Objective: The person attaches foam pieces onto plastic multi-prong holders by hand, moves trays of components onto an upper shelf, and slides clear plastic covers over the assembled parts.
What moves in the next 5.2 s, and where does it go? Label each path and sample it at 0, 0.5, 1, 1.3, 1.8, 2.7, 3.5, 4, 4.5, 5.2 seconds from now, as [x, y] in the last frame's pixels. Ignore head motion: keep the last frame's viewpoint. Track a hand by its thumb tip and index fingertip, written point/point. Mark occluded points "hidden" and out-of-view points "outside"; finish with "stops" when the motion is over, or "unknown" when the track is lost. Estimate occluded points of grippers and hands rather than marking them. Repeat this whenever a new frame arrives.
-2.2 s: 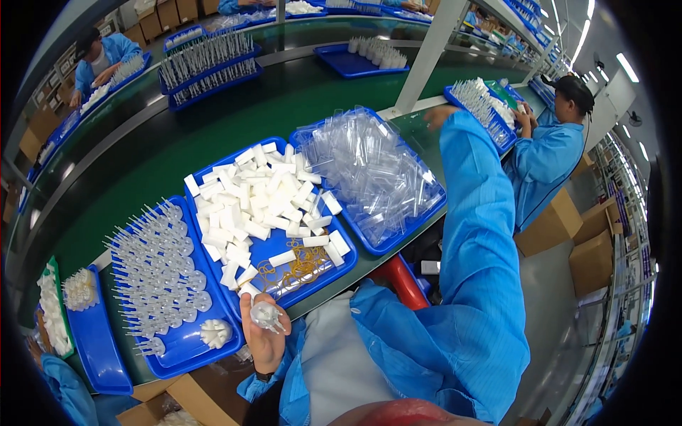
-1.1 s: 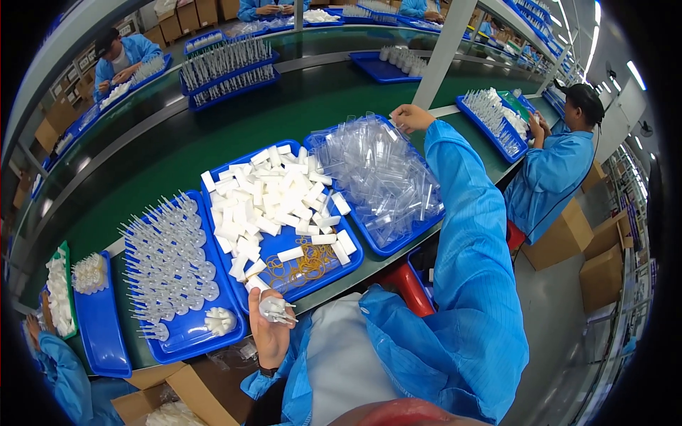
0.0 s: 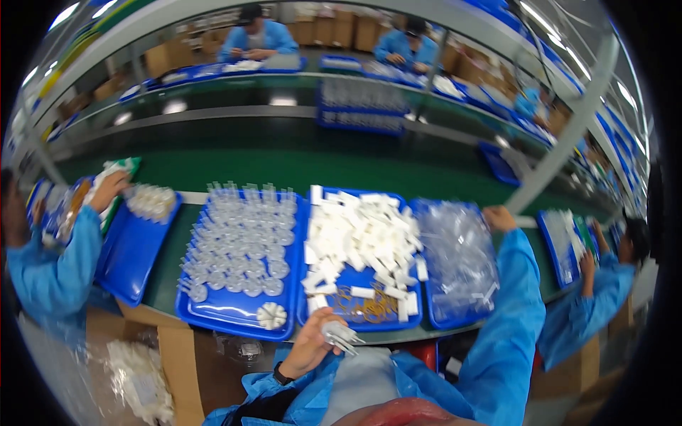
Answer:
clear plastic multi-prong holder: [339, 335] [343, 336] [353, 348] [354, 340] [344, 343] [346, 336] [346, 336] [355, 340] [347, 341] [352, 334]
white foam pieces: hidden hidden hidden hidden [396, 293] [408, 307] [395, 318] [376, 333] [359, 336] hidden
left hand: [320, 334]/[331, 307] [323, 335]/[334, 308] [331, 348]/[344, 320] [337, 351]/[344, 324] [316, 352]/[332, 328] [340, 354]/[331, 328] [334, 349]/[331, 325] [341, 350]/[341, 329] [337, 349]/[339, 331] [344, 352]/[342, 322]
right hand: [487, 211]/[486, 216] [487, 210]/[483, 208] [510, 201]/[510, 188] [479, 259]/[477, 235] [402, 300]/[396, 288] [411, 308]/[412, 298] [409, 329]/[395, 316] [402, 337]/[386, 325] [386, 340]/[374, 330] [403, 297]/[401, 288]

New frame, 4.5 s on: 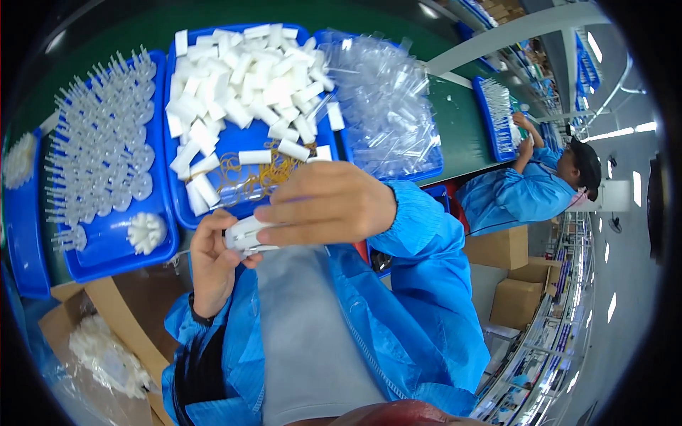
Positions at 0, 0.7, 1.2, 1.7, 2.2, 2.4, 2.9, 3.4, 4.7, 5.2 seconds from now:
clear plastic multi-prong holder: [247, 235] [252, 222] [250, 222] [254, 224] [256, 224] [249, 218] [253, 222] [269, 228] [264, 228] [263, 227]
white foam pieces: [294, 150] [293, 148] [290, 148] [290, 150] [305, 151] [304, 158] [286, 209] [265, 226] hidden hidden
white foam pieces: [255, 157] [255, 157] [255, 157] [255, 157] [255, 157] [255, 157] [255, 157] [255, 157] [273, 153] [282, 154]
left hand: [235, 253]/[235, 220] [248, 252]/[235, 207] [240, 246]/[232, 204] [243, 248]/[234, 205] [241, 248]/[234, 206] [234, 240]/[231, 203] [236, 242]/[233, 207] [268, 252]/[256, 213] [258, 254]/[242, 212] [255, 252]/[241, 210]
right hand: [299, 230]/[277, 219] [315, 156]/[310, 143] [305, 152]/[300, 143] [306, 151]/[298, 143] [312, 160]/[314, 149] [320, 164]/[312, 152] [322, 209]/[300, 196] [300, 222]/[281, 225] [291, 156]/[278, 150] [298, 169]/[289, 155]

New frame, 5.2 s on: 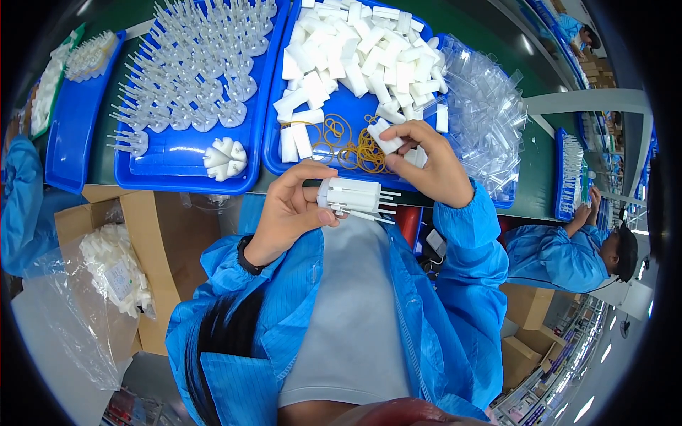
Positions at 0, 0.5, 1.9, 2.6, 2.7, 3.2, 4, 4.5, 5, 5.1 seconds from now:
clear plastic multi-prong holder: [350, 197] [343, 194] [345, 203] [358, 215] [357, 215] [350, 212] [345, 194] [349, 200] [338, 242] [219, 241]
white foam pieces: [385, 135] [398, 143] [394, 204] hidden hidden hidden hidden hidden hidden hidden
white foam pieces: [411, 158] [411, 158] [411, 158] [411, 158] [411, 158] [402, 163] [389, 205] [379, 208] hidden hidden
left hand: [333, 218]/[333, 172] [321, 204]/[326, 174] [319, 209]/[330, 186] [338, 231]/[344, 185] [337, 229]/[341, 184] [328, 225]/[335, 187] [321, 202]/[325, 174] [326, 206]/[328, 179] [318, 263]/[335, 190] [255, 283]/[243, 188]
right hand: [396, 154]/[392, 138] [412, 155]/[414, 140] [426, 206]/[397, 223] [420, 171]/[412, 155] [424, 158]/[415, 140] [417, 167]/[406, 156] [416, 211]/[404, 201] [409, 213]/[393, 212] [472, 291]/[447, 258] [468, 264]/[449, 210]

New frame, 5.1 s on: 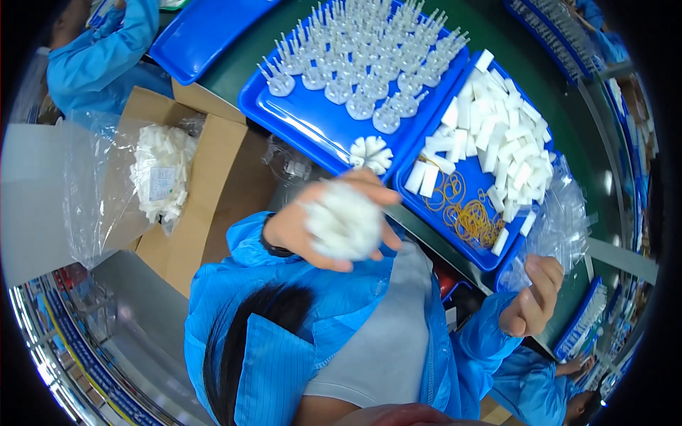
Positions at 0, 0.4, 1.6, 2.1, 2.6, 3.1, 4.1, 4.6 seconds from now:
clear plastic multi-prong holder: [344, 223] [314, 124] [332, 134] stops
clear plastic multi-prong holder: [278, 81] [278, 81] [271, 81] [320, 213] [441, 254] [441, 237] [440, 248] [439, 248]
white foam pieces: hidden hidden [499, 194] [495, 196] [496, 196] [506, 230] [497, 248] [479, 261]
left hand: [347, 274]/[393, 193] [329, 150]/[313, 106] [281, 94]/[256, 89] [291, 260]/[346, 183] [417, 266]/[450, 229] [416, 252]/[437, 212] [415, 260]/[439, 224] [415, 261]/[439, 221]
right hand: [507, 339]/[518, 293] [483, 264]/[494, 240] [493, 227]/[495, 213] [507, 205]/[507, 190] [505, 202]/[510, 191] [510, 247]/[515, 231] [500, 272]/[503, 250] [489, 285]/[496, 266]

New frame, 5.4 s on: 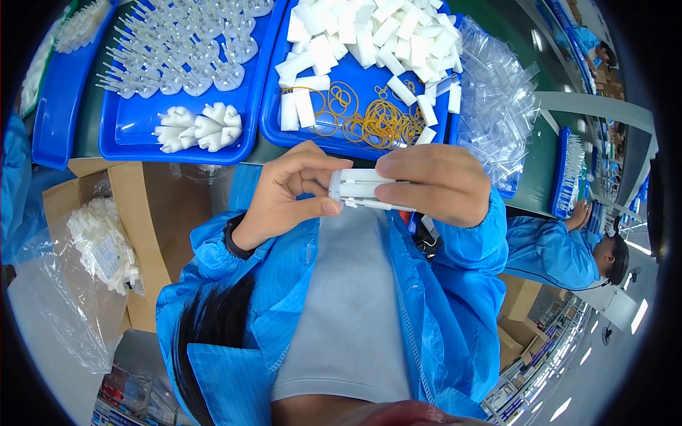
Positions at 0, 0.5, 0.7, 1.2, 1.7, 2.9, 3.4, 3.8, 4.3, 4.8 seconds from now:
clear plastic multi-prong holder: [355, 189] [354, 178] [350, 175] [344, 171] [347, 171] [360, 196] [363, 193] [357, 191] [353, 187] [345, 184]
white foam pieces: [426, 110] [423, 108] [421, 109] [426, 164] [407, 172] [370, 187] hidden hidden hidden hidden
white foam pieces: [402, 91] [402, 91] [402, 91] [402, 91] [402, 91] [402, 91] [402, 91] [399, 99] [428, 130] [430, 142]
left hand: [339, 210]/[346, 164] [331, 196]/[330, 165] [336, 191]/[337, 152] [330, 195]/[326, 149] [331, 194]/[329, 149] [346, 216]/[352, 168] [345, 213]/[355, 165] [339, 207]/[343, 172] [333, 204]/[340, 159] [327, 198]/[328, 145]
right hand: [396, 200]/[393, 182] [430, 121]/[439, 111] [431, 121]/[432, 109] [441, 171]/[440, 157] [429, 181]/[432, 172] [398, 200]/[391, 195] [412, 109]/[418, 96] [414, 109]/[419, 101] [418, 139]/[426, 127] [422, 160]/[426, 144]

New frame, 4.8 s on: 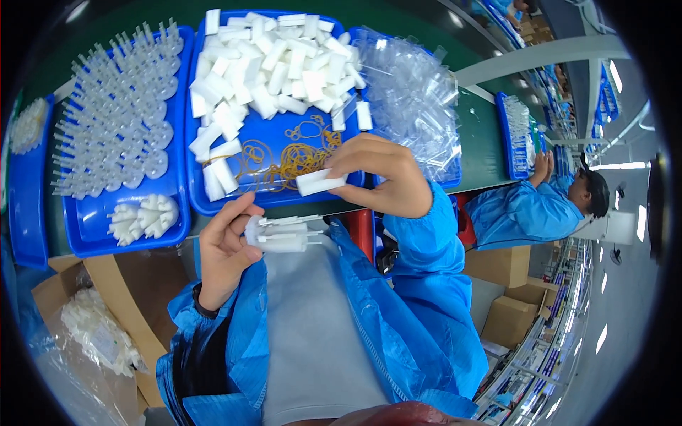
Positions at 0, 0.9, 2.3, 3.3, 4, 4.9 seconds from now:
clear plastic multi-prong holder: [277, 233] [275, 232] [289, 244] [287, 239] [279, 224] [270, 216]
white foam pieces: [321, 182] [294, 242] [268, 258] hidden hidden hidden
white foam pieces: [220, 179] [220, 179] [220, 179] [220, 179] [246, 170] [324, 175]
left hand: [263, 251]/[254, 201] [258, 247]/[251, 204] [279, 260]/[272, 219] [277, 258]/[266, 228] [270, 246]/[260, 209] [246, 230]/[248, 183]
right hand: [341, 189]/[339, 174] [352, 238]/[337, 226] [326, 240]/[306, 238] [246, 186]/[238, 176] [258, 177]/[251, 163] [349, 187]/[342, 167]

